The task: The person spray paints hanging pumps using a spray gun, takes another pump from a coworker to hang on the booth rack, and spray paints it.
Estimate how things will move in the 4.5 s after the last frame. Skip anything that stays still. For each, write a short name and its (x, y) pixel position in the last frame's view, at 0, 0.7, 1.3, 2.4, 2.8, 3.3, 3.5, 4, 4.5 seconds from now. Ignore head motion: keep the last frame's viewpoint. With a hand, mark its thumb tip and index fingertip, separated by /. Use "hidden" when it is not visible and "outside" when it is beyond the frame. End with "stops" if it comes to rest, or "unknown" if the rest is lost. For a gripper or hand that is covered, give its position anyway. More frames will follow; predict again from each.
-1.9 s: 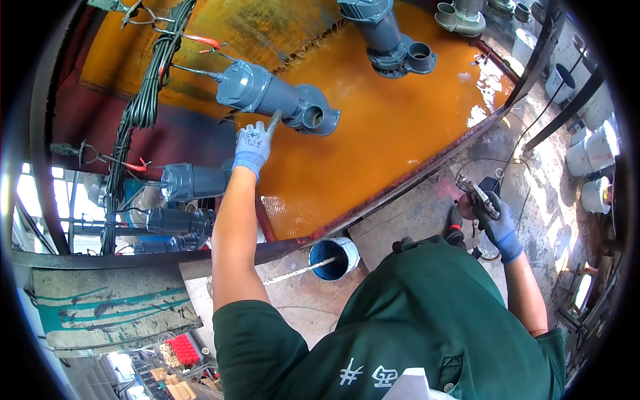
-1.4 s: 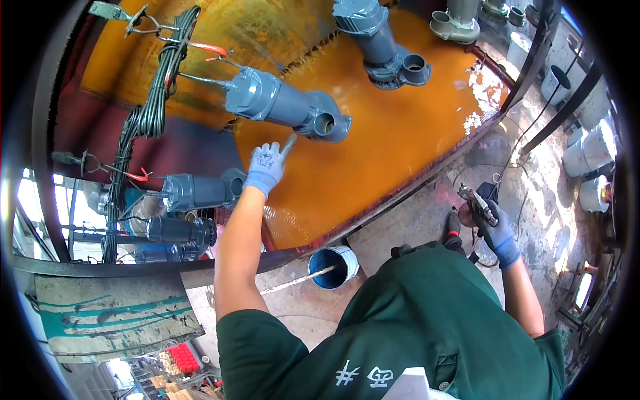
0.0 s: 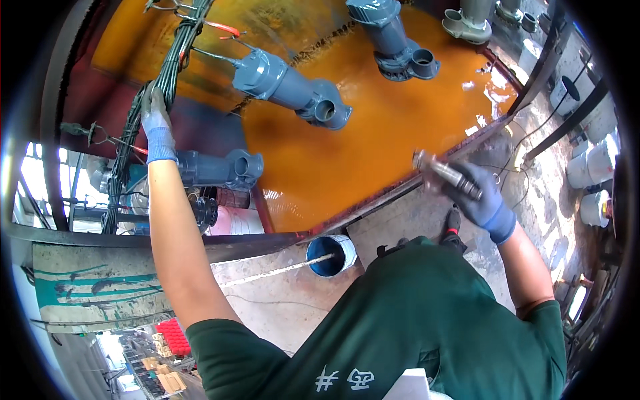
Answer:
metal spray gun: (445, 174) (438, 183) (428, 178) (431, 192) (440, 181) (429, 181) (452, 183) (510, 255) (506, 302)
blue painted pump: (290, 90) (294, 85) (283, 89) (289, 88) (278, 92) (273, 97) (278, 102) hidden hidden
left hand: (154, 88)/(154, 81) (160, 90)/(159, 85) (163, 85)/(157, 83) (165, 82)/(161, 86) (153, 89)/(153, 87) (147, 88)/(149, 83) (152, 93)/(143, 87) (406, 161)/(407, 156) (526, 245)/(529, 241)
right hand: (447, 190)/(447, 166) (439, 199)/(441, 179) (429, 197)/(431, 177) (434, 201)/(438, 189) (444, 192)/(448, 180) (438, 191)/(440, 179) (454, 198)/(459, 182) (505, 266)/(509, 259) (501, 301)/(504, 303)

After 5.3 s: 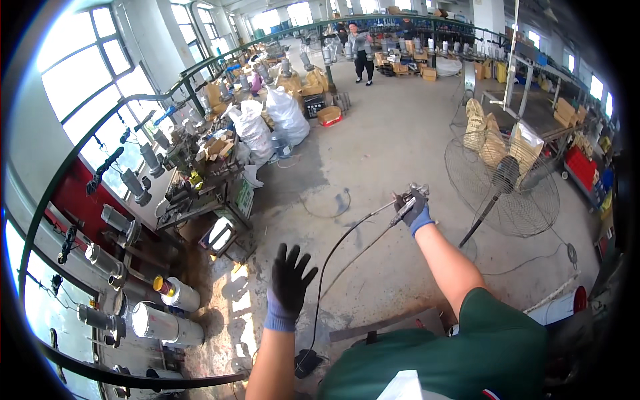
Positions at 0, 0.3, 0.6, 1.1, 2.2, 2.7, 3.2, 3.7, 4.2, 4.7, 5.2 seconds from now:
metal spray gun: (408, 201) (425, 183) (422, 192) (341, 262) outside outside hidden hidden hidden hidden hidden
left hand: (275, 269)/(284, 253) (282, 186)/(301, 173) (277, 189)/(293, 178) (278, 377)/(286, 373) outside outside (261, 387)/(267, 385) (259, 288)/(263, 291) (296, 210)/(298, 214) (347, 174)/(347, 177) (318, 184)/(319, 187)
right hand: (407, 192)/(407, 192) (432, 166)/(429, 170) (426, 175)/(422, 180) (332, 262)/(331, 262) outside outside (344, 294)/(343, 294) (404, 256)/(405, 262) (400, 223)/(397, 231) (393, 174)/(393, 177) (401, 123)/(401, 124)

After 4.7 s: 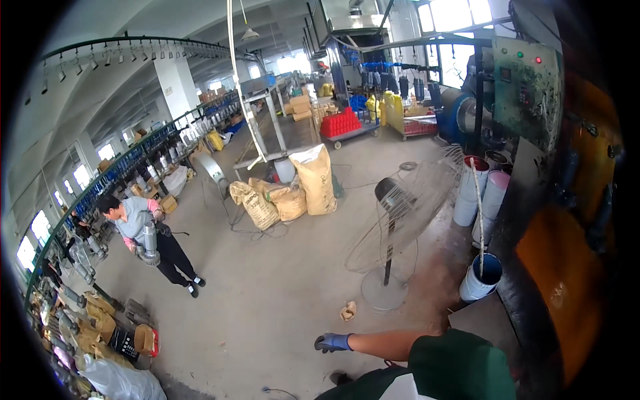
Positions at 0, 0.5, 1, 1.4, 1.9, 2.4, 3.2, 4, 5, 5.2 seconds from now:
unpainted silver pump: (148, 243) (148, 243) (148, 243) (148, 243) (139, 287) (151, 317) (233, 393) (268, 392) outside outside
black coiled power cable of the silver pump: hidden (132, 264) (132, 264) (132, 264) (139, 273) (166, 352) outside outside outside outside
left hand: outside outside (217, 392)/(219, 393) (190, 343)/(193, 345) (183, 284)/(185, 287) (215, 378)/(212, 377) outside outside outside outside
right hand: (314, 347)/(313, 348) (230, 294)/(231, 295) (170, 279)/(175, 278) (155, 269)/(154, 271) (143, 271)/(144, 274) (120, 289)/(122, 292) (214, 378)/(217, 377) outside/(281, 398) outside outside

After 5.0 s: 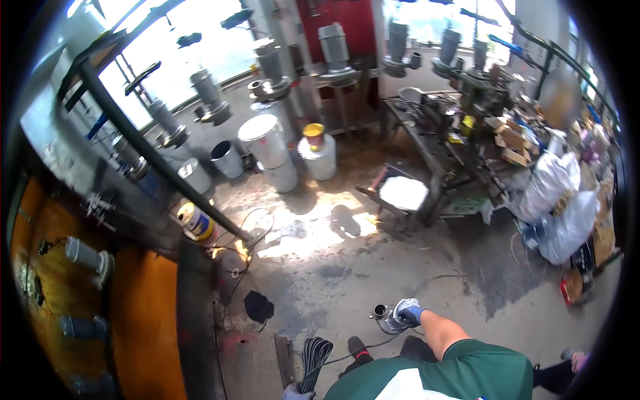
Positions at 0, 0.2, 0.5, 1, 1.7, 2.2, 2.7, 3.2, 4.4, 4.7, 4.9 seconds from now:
unpainted silver pump: (398, 316) (380, 303) (359, 282) (354, 278) (356, 278) (356, 278) (356, 278) (356, 278) hidden hidden hidden
black coiled power cable of the silver pump: (313, 364) (307, 365) (321, 342) (330, 315) (379, 267) (362, 253) (357, 270) (337, 283) hidden hidden hidden
left hand: (312, 387)/(304, 381) (311, 395)/(300, 391) (326, 388)/(314, 386) (337, 369)/(326, 367) (389, 279)/(387, 288) outside (345, 391)/(343, 390) outside unknown
right hand: (405, 319)/(404, 316) (383, 305)/(386, 303) (354, 294)/(357, 295) (353, 290)/(355, 281) (389, 270)/(379, 282) (381, 273)/(382, 265) (372, 278)/(373, 273) (365, 302)/(364, 294) (224, 314)/(224, 315) (230, 295)/(228, 298) (262, 309)/(261, 311)

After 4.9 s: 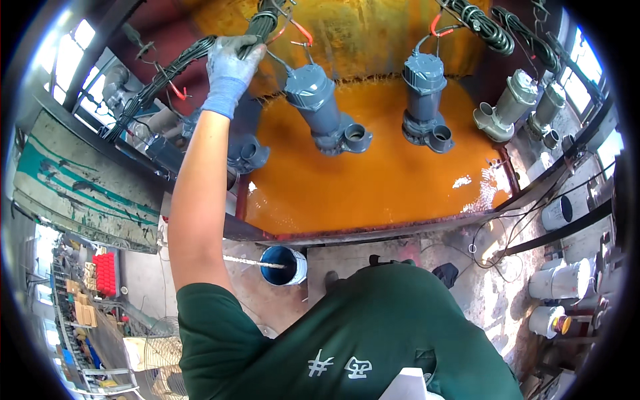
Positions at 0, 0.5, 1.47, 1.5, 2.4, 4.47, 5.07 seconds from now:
blue painted pump: (323, 110) (323, 103) (306, 116) (308, 115) (294, 112) (309, 132) (314, 117)
dark coiled power cable of the blue pump: (260, 26) (263, 36) (274, 38) (279, 37) (299, 37) (259, 67) (276, 101)
left hand: (263, 51)/(254, 42) (292, 62)/(276, 33) (208, 41)/(202, 45) (205, 40)/(202, 47) (257, 103)/(236, 84) (272, 133)/(264, 113) (287, 160)/(286, 132)
right hand: (465, 328)/(463, 326) (455, 316)/(454, 316) (440, 182)/(436, 179) (433, 152)/(427, 152) (366, 5)/outside (297, 82)/(295, 83) (318, 74)/(327, 88)

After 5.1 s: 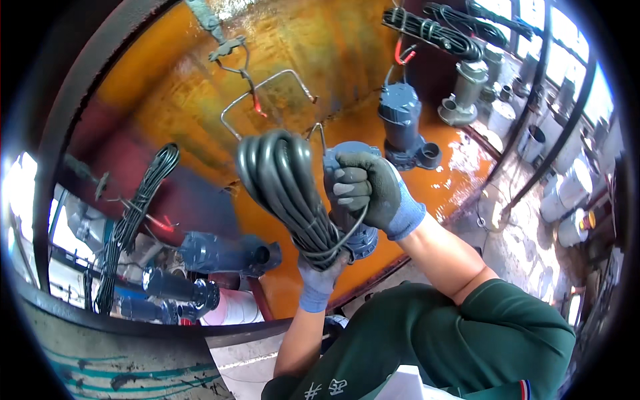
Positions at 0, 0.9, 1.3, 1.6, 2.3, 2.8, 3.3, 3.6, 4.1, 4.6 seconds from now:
blue painted pump: (352, 200) (509, 323) (522, 352) (524, 365) (539, 345) stops
dark coiled power cable of the blue pump: (292, 195) (530, 317) (541, 359) (558, 358) (561, 349) (561, 342) (554, 352) (544, 357) (548, 343) (548, 343)
left hand: (339, 254)/(317, 224) (493, 335)/(500, 321) (514, 351)/(519, 342) (528, 360)/(529, 354) (529, 367)/(529, 361) (532, 359)/(533, 353) (517, 374)/(520, 363) (510, 353)/(510, 342) (523, 329)/(529, 321) (541, 305)/(539, 301)
right hand: (345, 155)/(362, 167) (509, 304)/(507, 308) (522, 350)/(523, 348) (530, 363)/(530, 360) (537, 354)/(536, 352) (540, 353)/(538, 351) (526, 369)/(526, 367) (517, 368)/(514, 370) (505, 372)/(503, 375) (524, 345)/(526, 344)

